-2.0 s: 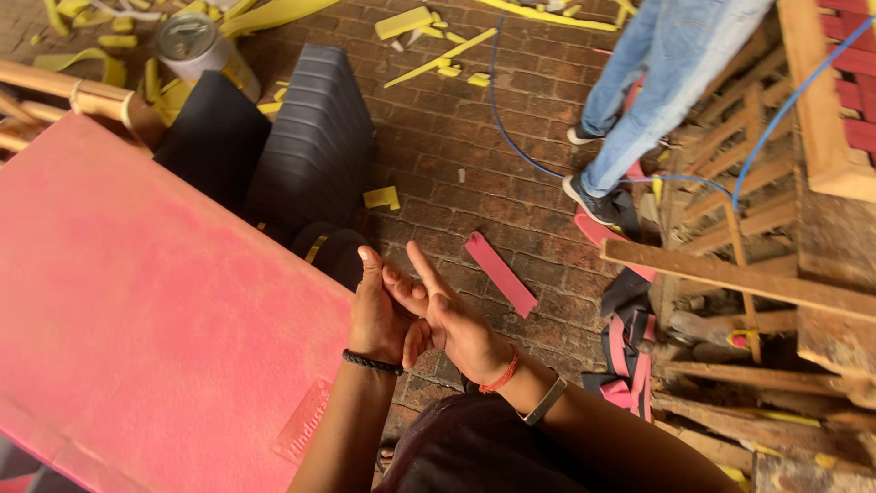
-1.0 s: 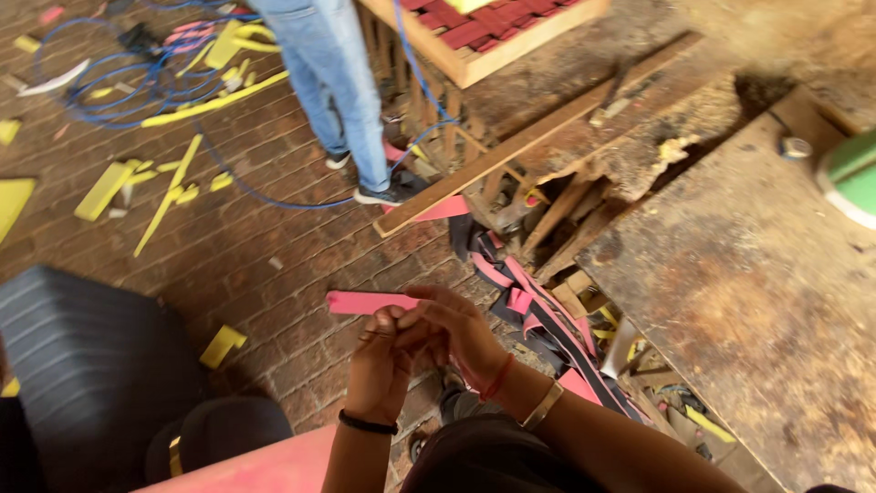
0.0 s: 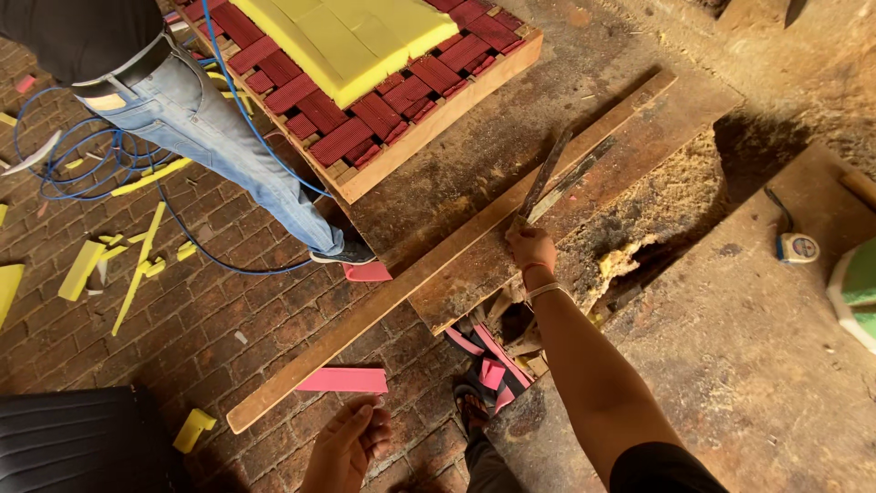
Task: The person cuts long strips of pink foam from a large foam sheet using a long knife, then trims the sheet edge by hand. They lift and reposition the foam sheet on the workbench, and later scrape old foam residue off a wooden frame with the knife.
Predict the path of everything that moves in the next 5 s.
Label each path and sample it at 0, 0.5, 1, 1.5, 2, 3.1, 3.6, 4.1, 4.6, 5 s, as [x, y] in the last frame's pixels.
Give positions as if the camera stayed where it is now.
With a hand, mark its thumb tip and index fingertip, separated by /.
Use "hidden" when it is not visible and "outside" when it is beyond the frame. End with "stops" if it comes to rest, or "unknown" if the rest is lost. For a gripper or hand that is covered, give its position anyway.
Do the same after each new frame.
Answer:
long steel knife blade: [543, 178] [552, 241] [569, 253] [647, 338] [610, 418] [647, 275] [641, 283] [637, 297] [670, 348] [671, 350]
left hand: [363, 408]/[376, 398] [385, 391]/[399, 390] [421, 375]/[430, 376] [459, 351]/[469, 357] [491, 356]/[497, 362] [514, 322]/[521, 332] [523, 316]/[527, 329] [524, 313]/[530, 324] [576, 301]/[566, 301] [611, 291]/[583, 293]
right hand: [512, 231]/[522, 234] [495, 282]/[497, 291] [529, 300]/[521, 301] [599, 387]/[585, 385] [579, 472]/[560, 469] [609, 325]/[601, 338] [603, 330]/[592, 343] [593, 341]/[581, 354] [613, 403]/[600, 401] [615, 398]/[603, 399]

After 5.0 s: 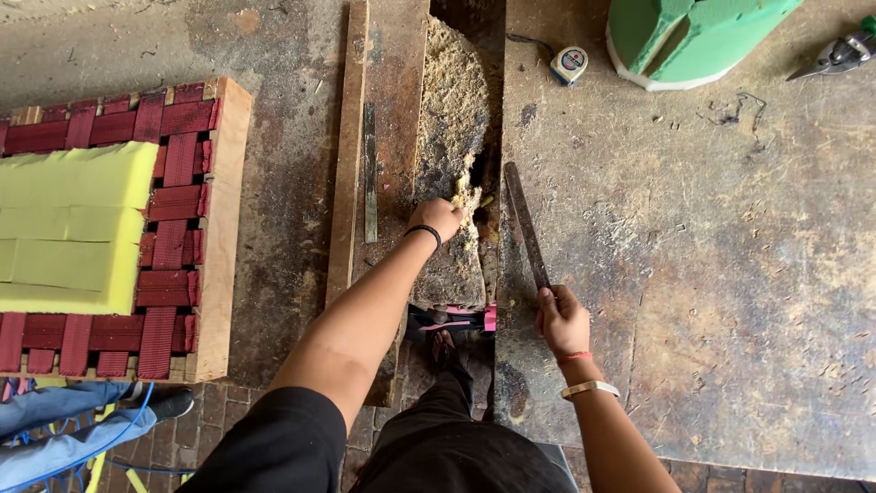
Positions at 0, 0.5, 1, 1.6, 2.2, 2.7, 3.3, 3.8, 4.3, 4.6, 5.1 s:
long steel knife blade: [527, 230] [521, 230] [523, 227] [625, 342] outside outside outside outside outside outside [661, 443]
small yellow foam scrap: [457, 203] [466, 228] [465, 261] [468, 303] [471, 353] [569, 440] outside [601, 464] [573, 431] [510, 451] hidden
left hand: [467, 208]/[452, 228] [467, 231]/[467, 246] [469, 270]/[466, 283] [442, 318]/[438, 333] [468, 369]/[450, 373] [579, 460]/[573, 447] outside/[600, 490] [611, 463]/[606, 452] [580, 430]/[576, 422] [464, 431]/[467, 417] [437, 381]/[443, 377]
right hand: [541, 288]/[536, 295] [537, 285]/[535, 295] [535, 278]/[535, 287] [584, 383]/[584, 388] outside outside outside outside outside outside outside

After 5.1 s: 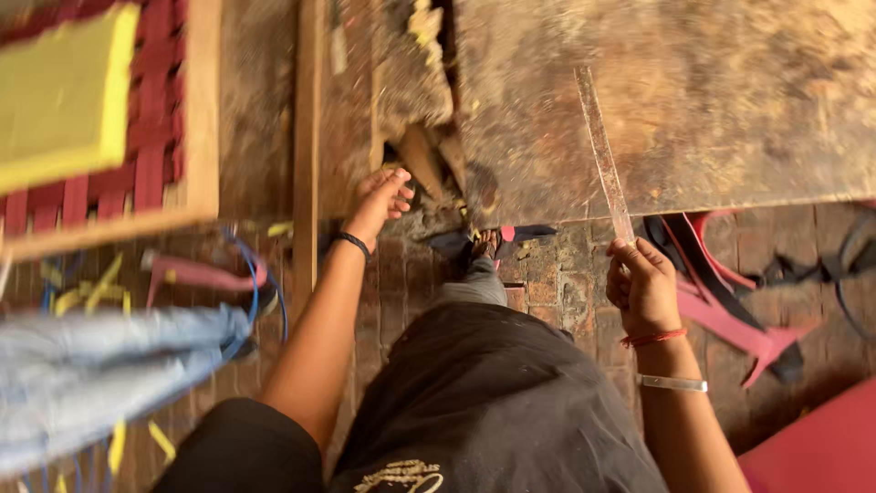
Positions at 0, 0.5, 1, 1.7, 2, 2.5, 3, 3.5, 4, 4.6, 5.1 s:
long steel knife blade: [604, 157] [831, 258] outside outside outside outside outside outside outside outside outside
left hand: [402, 173]/[410, 182] [653, 169]/[649, 169] outside outside outside outside outside outside outside outside outside
right hand: [620, 242]/[615, 255] [781, 341]/[762, 346] outside outside outside outside outside outside outside outside outside

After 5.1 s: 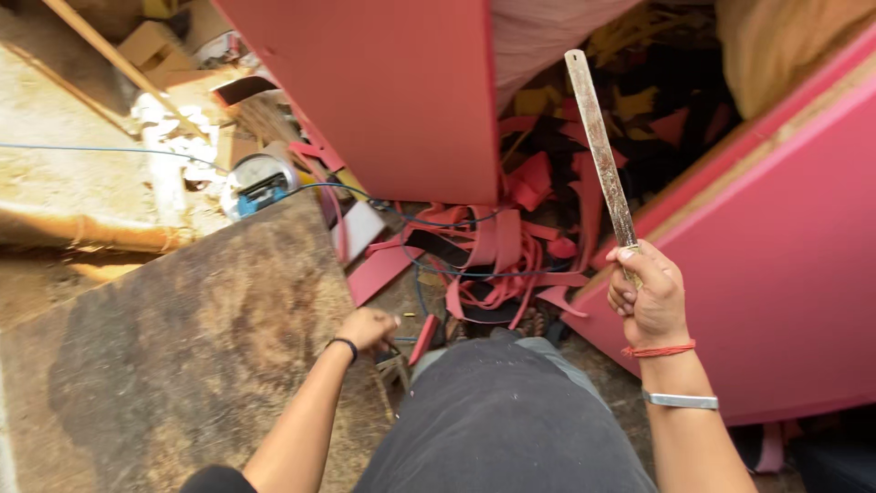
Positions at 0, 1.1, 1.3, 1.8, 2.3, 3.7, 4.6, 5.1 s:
long steel knife blade: [602, 153] [790, 179] [791, 184] [827, 286] outside outside outside outside
left hand: [396, 324]/[392, 335] [434, 309]/[435, 307] [452, 265]/[455, 263] [590, 237]/[594, 230] [665, 359]/[672, 357] outside outside outside
right hand: [627, 251]/[615, 260] [779, 287]/[755, 293] [777, 288]/[753, 296] [777, 375]/[754, 379] outside outside outside outside

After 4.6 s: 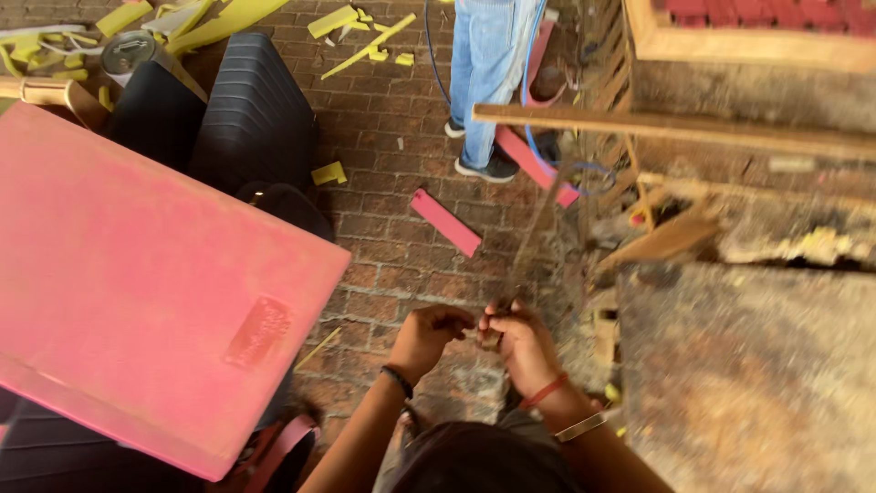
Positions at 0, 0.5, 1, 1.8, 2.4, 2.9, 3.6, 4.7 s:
long steel knife blade: [534, 240] [499, 154] [343, 161] [341, 167] [326, 186] [343, 188] [352, 191] [254, 219]
left hand: [458, 326]/[468, 317] [411, 267]/[444, 235] [390, 316]/[362, 269] [394, 321]/[362, 270] [388, 330]/[359, 282] [389, 335]/[364, 286] [392, 340]/[367, 293] [327, 351]/[292, 310]
right hand: [497, 315]/[491, 309] [466, 229]/[445, 235] [356, 242]/[356, 270] [357, 236]/[360, 271] [345, 249]/[354, 281] [356, 250]/[361, 282] [360, 256]/[361, 288] [289, 274]/[296, 303]

